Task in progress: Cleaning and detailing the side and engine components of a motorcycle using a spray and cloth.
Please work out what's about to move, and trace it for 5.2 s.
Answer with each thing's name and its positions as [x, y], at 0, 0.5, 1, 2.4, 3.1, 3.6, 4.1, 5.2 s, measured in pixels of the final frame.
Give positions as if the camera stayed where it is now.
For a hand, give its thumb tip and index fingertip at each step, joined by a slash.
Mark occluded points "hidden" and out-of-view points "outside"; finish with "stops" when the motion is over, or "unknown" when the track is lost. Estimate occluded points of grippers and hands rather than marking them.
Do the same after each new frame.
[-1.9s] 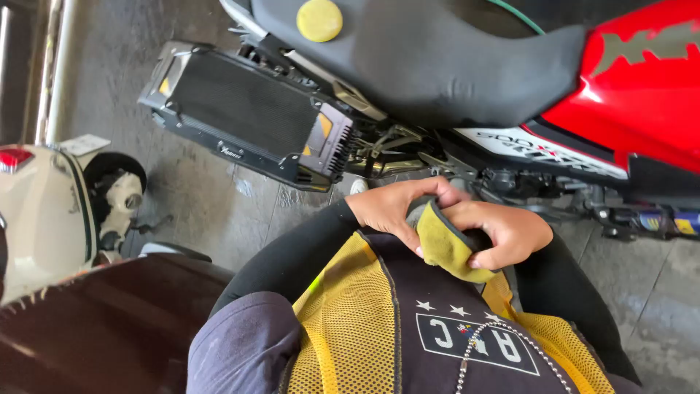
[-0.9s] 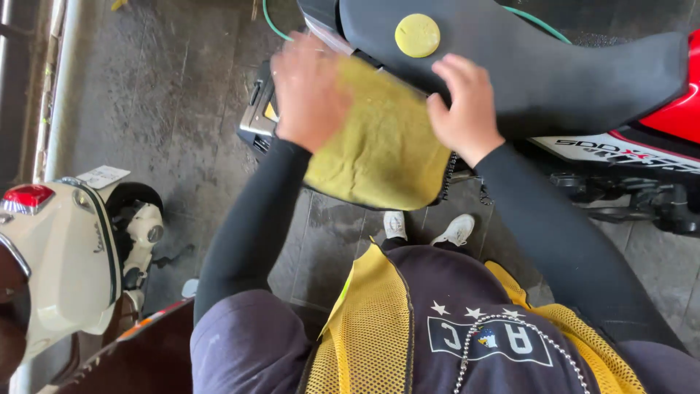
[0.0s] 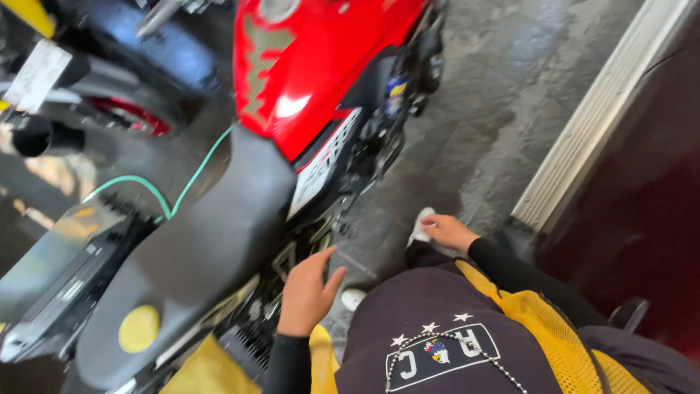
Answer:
left hand: [344, 270]/[333, 249] [527, 42]/[530, 18] outside outside outside outside outside outside
right hand: [425, 228]/[422, 224] [584, 14]/[581, 2] outside outside outside outside outside outside

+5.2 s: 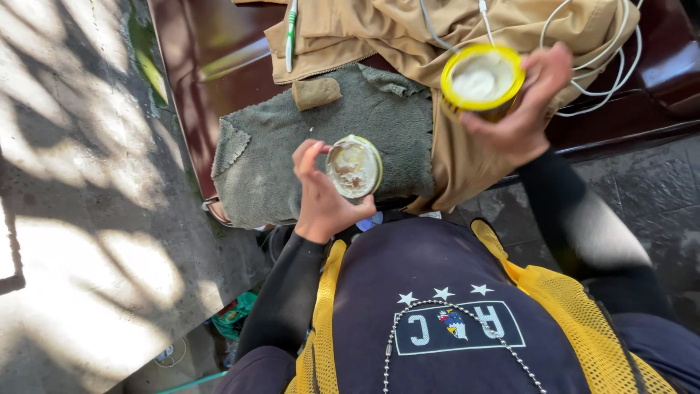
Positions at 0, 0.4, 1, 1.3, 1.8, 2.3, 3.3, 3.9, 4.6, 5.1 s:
round metal lid with white wax: [353, 166] [431, 162] [441, 168] [415, 161] [429, 179] [423, 182] [410, 198] [399, 193] [420, 170] [425, 179]
yellow-rimmed wax tin: [482, 80] [507, 50] [519, 120] [495, 124] stops
white cable: [585, 60] [585, 60] [585, 60] [585, 60] [585, 60] [585, 60] [543, 70] [526, 57] [539, 63] [539, 63]
left hand: [367, 190]/[318, 145] [437, 190]/[422, 126] [444, 196]/[454, 134] [422, 190]/[422, 130] [426, 213]/[428, 161] [368, 167]/[414, 157] [351, 178]/[401, 172] [343, 178]/[388, 166] [362, 156]/[408, 144] [370, 159]/[415, 153]
right hand: [468, 114]/[549, 55] [496, 95]/[589, 4] [505, 159]/[571, 100] [482, 163]/[503, 96] [503, 156]/[431, 156] [473, 198]/[441, 152] [516, 134]/[508, 117] [548, 40]/[566, 18] unknown

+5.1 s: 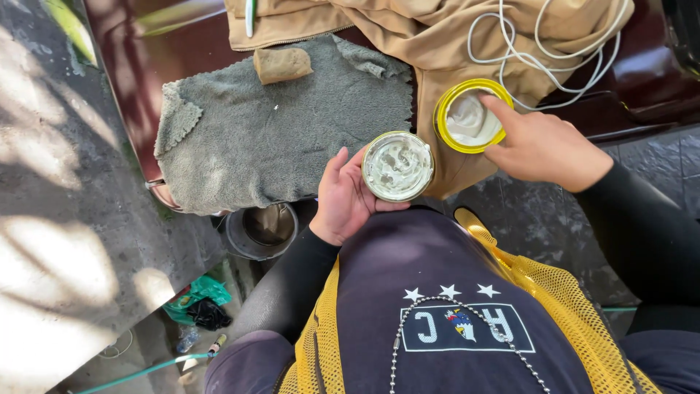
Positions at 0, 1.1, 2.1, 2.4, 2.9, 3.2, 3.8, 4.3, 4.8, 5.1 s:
round metal lid with white wax: [397, 166] [400, 150] [443, 159] [445, 163] [439, 153] [441, 156] [450, 165] [457, 168] [465, 159] [451, 200]
left hand: [343, 146]/[391, 141] [348, 135]/[394, 126] [405, 116]/[442, 114] [416, 117]/[451, 119] [403, 117]/[437, 108] [401, 131]/[430, 116] [415, 136]/[438, 126] [417, 134]/[446, 127] [423, 132]/[448, 121] [416, 191]/[434, 165]
right hand: [493, 150]/[484, 99] [526, 130]/[484, 118] [486, 206]/[483, 168] [490, 204]/[489, 170] [522, 203]/[493, 167] [530, 178]/[467, 171] [551, 193]/[489, 175] [498, 222]/[479, 169] [577, 196]/[529, 161] [541, 207]/[467, 223]

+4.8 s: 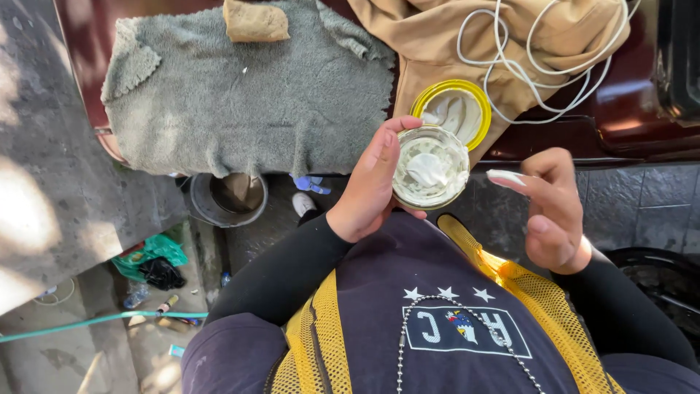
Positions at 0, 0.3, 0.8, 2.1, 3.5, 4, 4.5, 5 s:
grey towel: [252, 93] [252, 93] [252, 93] [252, 93] [252, 93] [252, 92] [512, 317] outside
round metal lid with white wax: [429, 167] [407, 208] [335, 272] [488, 321] [191, 222] [184, 199] [260, 225] [611, 324]
left hand: [390, 132]/[420, 124] [371, 194]/[398, 168] [306, 254]/[339, 234] [464, 286]/[487, 282] [127, 200]/[176, 189] [117, 179]/[170, 168] [181, 188]/[253, 183] [636, 276]/[634, 297]
right hand: [527, 226]/[491, 180] [493, 229]/[421, 232] [432, 317]/[389, 280] outside/[515, 341] outside [276, 86]/[261, 56] [668, 385]/[679, 323] outside/[667, 385]

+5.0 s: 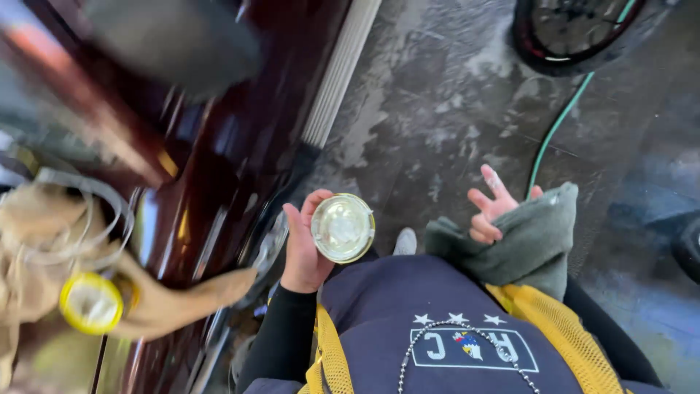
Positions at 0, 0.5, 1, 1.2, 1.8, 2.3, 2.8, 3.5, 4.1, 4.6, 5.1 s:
grey towel: [523, 243] [613, 88] outside outside outside outside outside outside outside outside outside
round metal lid with white wax: [342, 228] outside outside outside outside outside outside outside outside outside outside
left hand: [285, 203]/[329, 195] outside outside outside outside outside outside outside outside outside outside
right hand: [542, 187]/[488, 168] [663, 17]/outside outside outside outside outside outside outside outside outside outside

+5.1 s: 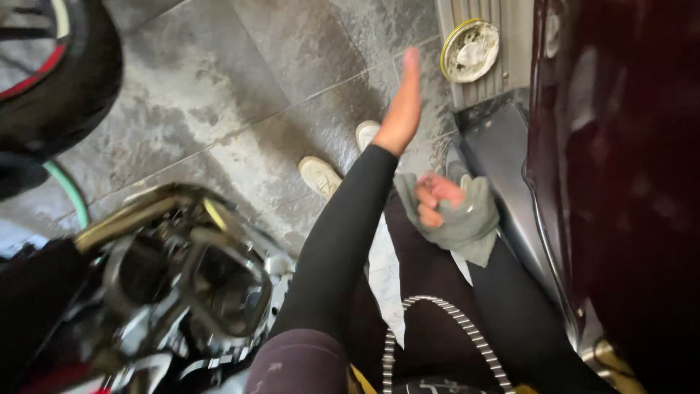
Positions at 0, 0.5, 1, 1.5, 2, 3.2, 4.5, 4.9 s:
grey towel: [464, 222] outside outside outside outside outside stops
left hand: [407, 66]/[413, 50] outside/[368, 391] outside outside outside outside outside outside
right hand: [470, 194]/[421, 179] outside/[434, 335] unknown

